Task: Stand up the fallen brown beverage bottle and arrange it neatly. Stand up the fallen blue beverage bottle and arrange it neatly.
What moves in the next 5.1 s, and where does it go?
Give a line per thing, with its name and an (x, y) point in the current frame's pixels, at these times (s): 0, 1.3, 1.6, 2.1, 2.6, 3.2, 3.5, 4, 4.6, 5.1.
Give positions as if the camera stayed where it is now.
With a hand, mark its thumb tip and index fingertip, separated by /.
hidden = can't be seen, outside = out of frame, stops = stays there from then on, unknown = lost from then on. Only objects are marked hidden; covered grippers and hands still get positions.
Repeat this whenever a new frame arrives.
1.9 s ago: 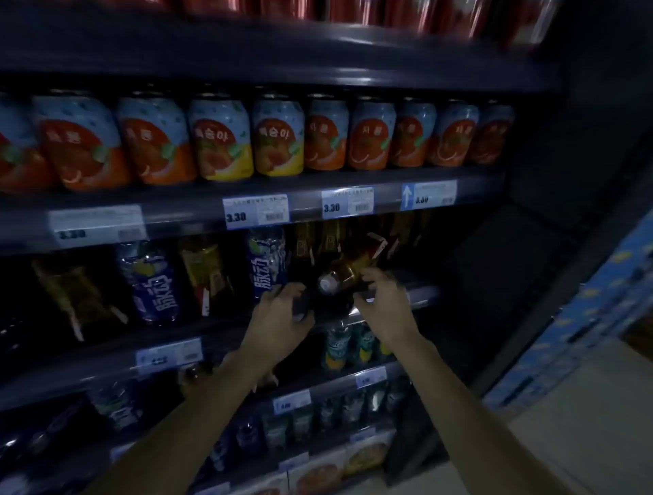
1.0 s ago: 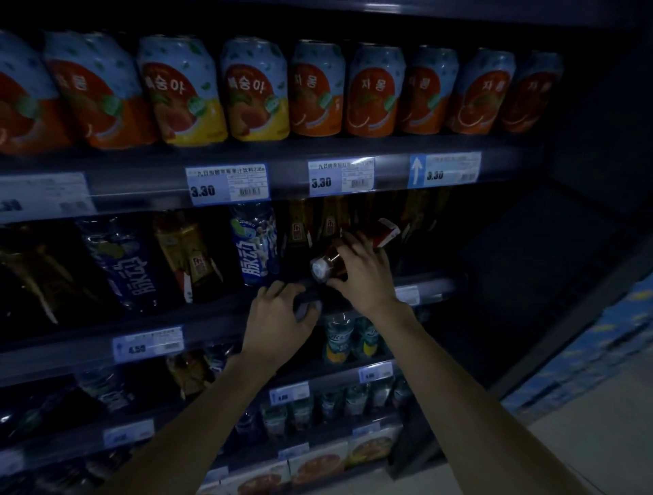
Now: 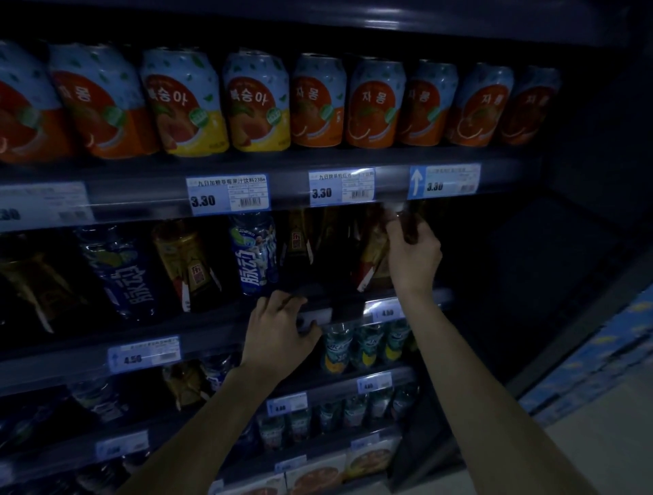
brown beverage bottle: (386, 245) (372, 236) (372, 234) (370, 234) (369, 230) (369, 231) (369, 231) (369, 231) hidden hidden
left hand: (314, 322)/(302, 298) (309, 323)/(298, 302) (311, 316)/(299, 298) (310, 314)/(299, 299) (309, 316)/(297, 296) (282, 311)/(270, 283) (207, 330)/(197, 302) outside outside outside
right hand: (391, 217)/(392, 222) (357, 258)/(380, 248) (358, 254)/(381, 242) (357, 253)/(384, 241) (357, 251)/(379, 243) (331, 266)/(355, 252) (273, 289)/(293, 268) (67, 343)/(97, 308) (10, 383)/(39, 345) (42, 390)/(61, 345)

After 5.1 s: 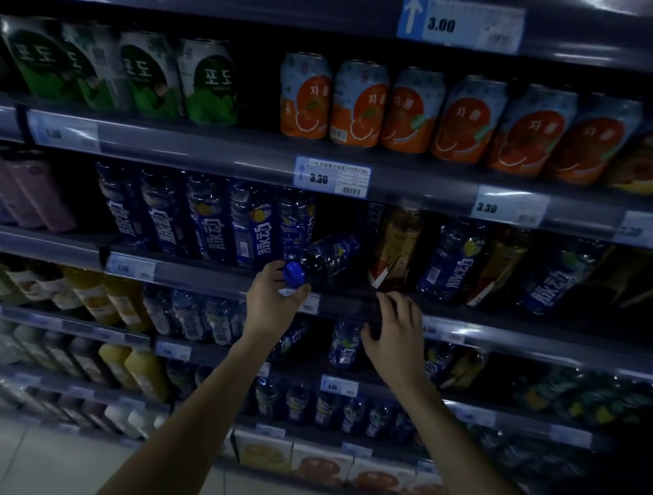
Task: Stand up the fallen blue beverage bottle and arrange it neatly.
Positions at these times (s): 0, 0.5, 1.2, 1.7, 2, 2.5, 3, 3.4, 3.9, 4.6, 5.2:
blue beverage bottle: (325, 258) (326, 260) (331, 238) (344, 237) (343, 234) (354, 233) (354, 235) (349, 235) (348, 236) (351, 236) (357, 240)
left hand: (307, 284)/(285, 262) (312, 278)/(292, 262) (323, 230)/(303, 208) (344, 204)/(322, 198) (352, 214)/(321, 193) (360, 254)/(334, 232) (359, 255)/(332, 241) (349, 262)/(324, 243) (360, 260)/(322, 241) (356, 269)/(323, 244) (294, 296)/(281, 278)
right hand: (366, 327)/(381, 299) (365, 327)/(381, 297) (369, 330)/(383, 299) (369, 329)/(381, 298) (370, 329)/(381, 296) (361, 331)/(380, 298) (362, 330)/(380, 296) (365, 331)/(380, 296) (363, 332)/(380, 298) (366, 335)/(381, 297) (352, 346)/(364, 317)

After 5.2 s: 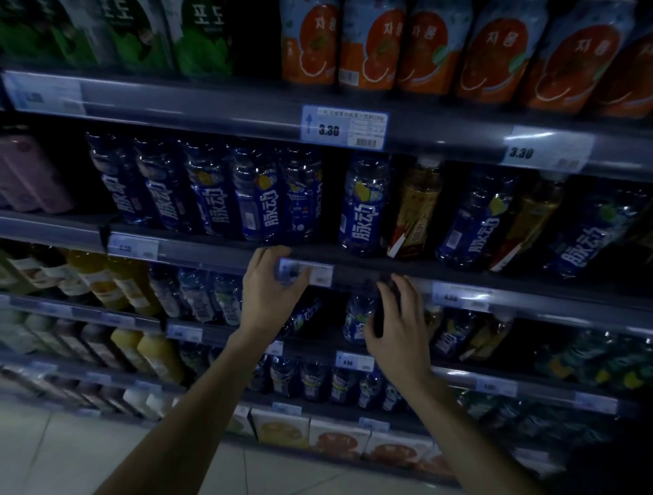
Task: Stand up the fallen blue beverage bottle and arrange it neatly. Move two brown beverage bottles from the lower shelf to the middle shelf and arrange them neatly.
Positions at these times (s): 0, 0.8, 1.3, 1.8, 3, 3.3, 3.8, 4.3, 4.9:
small blue beverage bottle: (303, 315) (303, 315) (282, 343) (283, 341) (309, 312) (314, 308) (319, 307) (332, 308) (332, 308)
left hand: (307, 268)/(291, 249) (285, 345)/(262, 337) (286, 331)/(273, 331) (289, 320)/(271, 313) (322, 326)/(299, 309) (319, 325)/(307, 310) (325, 329)/(303, 311) (388, 366)/(382, 356) (438, 343)/(403, 317)
right hand: (369, 318)/(381, 287) (329, 372)/(342, 347) (332, 373)/(343, 346) (332, 377)/(340, 348) (337, 380)/(348, 348) (351, 377)/(360, 350) (350, 375)/(366, 346) (414, 368)/(433, 351) (480, 350)/(512, 340)

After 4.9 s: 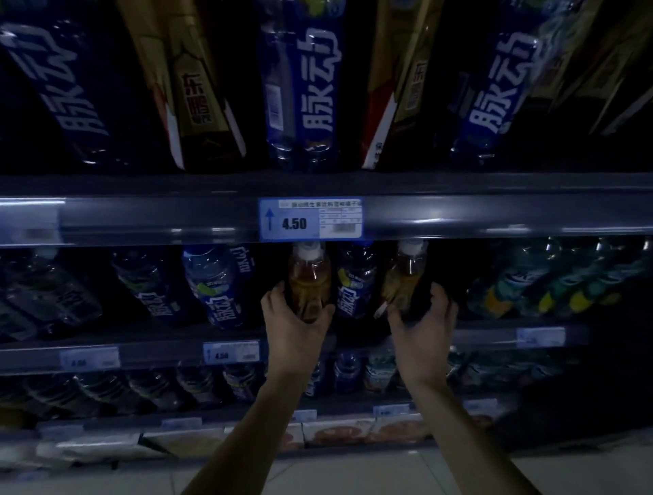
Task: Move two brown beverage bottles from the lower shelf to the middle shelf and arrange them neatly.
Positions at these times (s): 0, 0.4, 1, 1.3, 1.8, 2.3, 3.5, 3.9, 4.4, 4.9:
brown beverage bottle: (309, 284) (309, 283) (307, 282) (305, 287) (311, 297) (382, 304) outside outside outside (649, 45)
brown beverage bottle: (402, 281) (402, 278) (402, 275) (407, 283) (412, 299) (505, 313) outside outside outside outside
left hand: (333, 304)/(285, 278) (336, 300)/(291, 282) (330, 300)/(299, 286) (329, 305)/(292, 283) (337, 325)/(294, 294) (410, 348)/(359, 295) outside outside/(635, 25) outside/(578, 28) outside/(582, 41)
right hand: (392, 302)/(433, 280) (380, 297)/(418, 277) (381, 296)/(405, 282) (385, 302)/(412, 285) (389, 325)/(421, 301) (463, 346)/(518, 317) outside outside outside outside

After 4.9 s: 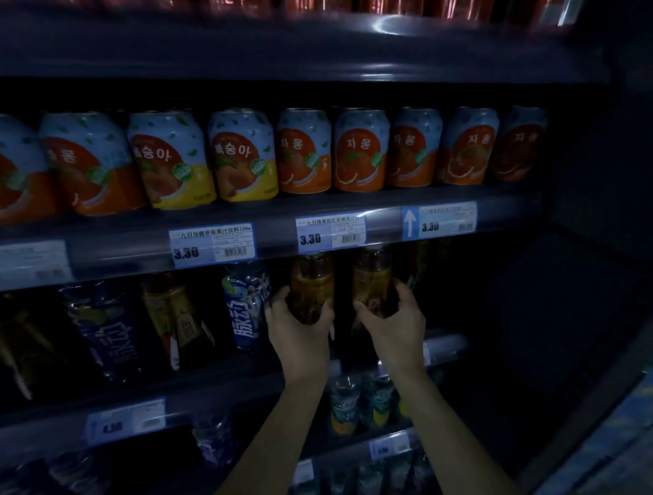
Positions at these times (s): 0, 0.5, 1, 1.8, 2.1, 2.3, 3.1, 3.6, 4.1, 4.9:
brown beverage bottle: (311, 291) (312, 296) (329, 295) (393, 284) (408, 283) (408, 283) (414, 285) stops
brown beverage bottle: (371, 287) (370, 290) (379, 289) (445, 279) (451, 278) stops
left hand: (329, 300)/(288, 284) (332, 319)/(285, 299) (351, 322)/(306, 300) (414, 311)/(371, 289) (427, 309)/(383, 288) (428, 308)/(385, 288) (407, 316)/(376, 291) (288, 352)/(264, 325) (73, 390)/(42, 371) (55, 367)/(3, 354)
right hand: (354, 302)/(374, 283) (344, 317)/(390, 291) (359, 312)/(392, 291) (425, 304)/(447, 290) (431, 304)/(458, 292) (430, 305)/(460, 291) (430, 330)/(454, 307) (337, 345)/(361, 321) (170, 368)/(209, 335) (154, 353)/(196, 309)

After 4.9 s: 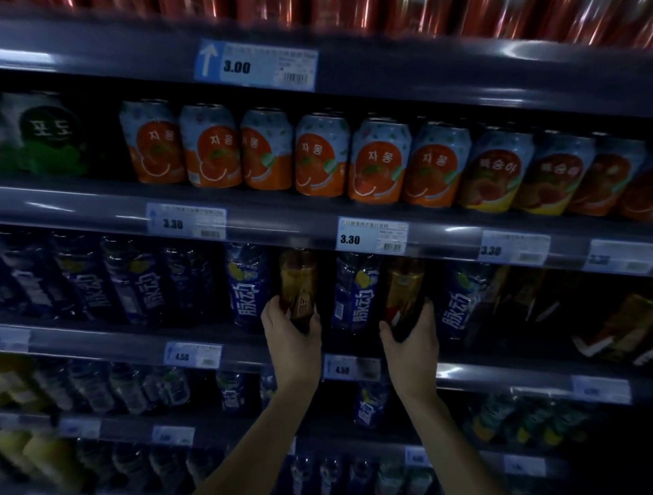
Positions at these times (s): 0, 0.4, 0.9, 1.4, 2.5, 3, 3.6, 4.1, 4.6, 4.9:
brown beverage bottle: (298, 286) (299, 285) (299, 283) (308, 296) (462, 329) (548, 328) (526, 306) (516, 301) (514, 302) (519, 305)
brown beverage bottle: (404, 294) (402, 294) (402, 294) (405, 305) (553, 353) (643, 347) (606, 319) (580, 311) (572, 311) (572, 313)
left hand: (315, 312)/(279, 292) (322, 303)/(280, 286) (321, 305)/(282, 290) (330, 325)/(294, 297) (475, 378)/(435, 331) (562, 374)/(516, 330) (548, 334)/(488, 300) (539, 324)/(481, 295) (536, 328)/(482, 300) (543, 336)/(485, 301)
right hand: (382, 321)/(417, 293) (380, 313)/(415, 296) (378, 315)/(414, 297) (379, 328)/(415, 308) (511, 382)/(559, 363) (600, 373)/(650, 356) (581, 343)/(618, 329) (554, 326)/(597, 315) (549, 327)/(586, 317) (548, 339)/(592, 329)

